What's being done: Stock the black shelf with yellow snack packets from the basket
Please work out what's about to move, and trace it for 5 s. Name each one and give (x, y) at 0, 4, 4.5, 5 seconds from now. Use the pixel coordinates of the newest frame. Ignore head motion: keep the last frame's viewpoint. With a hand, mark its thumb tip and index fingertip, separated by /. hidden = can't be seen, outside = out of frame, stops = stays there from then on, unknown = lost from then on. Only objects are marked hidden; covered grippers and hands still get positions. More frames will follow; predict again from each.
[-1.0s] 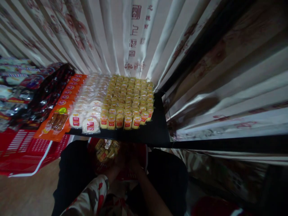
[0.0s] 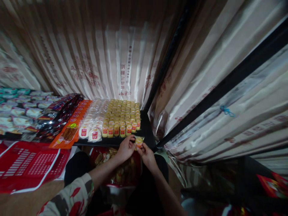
yellow snack packet: (139, 142) (141, 107) stops
left hand: (134, 145)/(135, 136) (132, 167)/(136, 162) unknown

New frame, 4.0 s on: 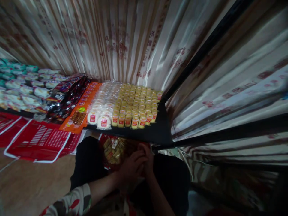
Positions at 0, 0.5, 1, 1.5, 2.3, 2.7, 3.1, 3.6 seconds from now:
yellow snack packet: hidden hidden hidden hidden (136, 158) (140, 164) (139, 157) (152, 145)

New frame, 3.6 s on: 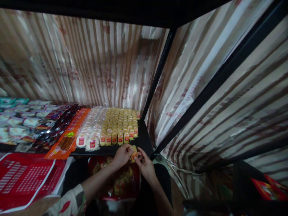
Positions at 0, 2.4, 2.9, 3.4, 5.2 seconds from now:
yellow snack packet: (134, 154) (139, 115) stops
left hand: (132, 149)/(133, 150) (143, 120)/(146, 116) unknown
right hand: (135, 157)/(136, 148) (139, 120)/(140, 117) unknown

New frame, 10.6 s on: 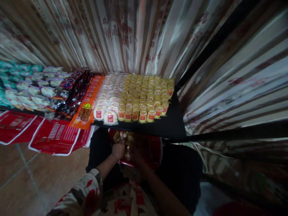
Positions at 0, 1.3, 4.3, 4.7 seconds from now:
yellow snack packet: hidden (164, 133) (170, 95) (170, 95)
left hand: (123, 148)/(124, 139) (160, 142)/(164, 135) unknown
right hand: (129, 151)/(126, 147) (166, 141)/(166, 133) unknown

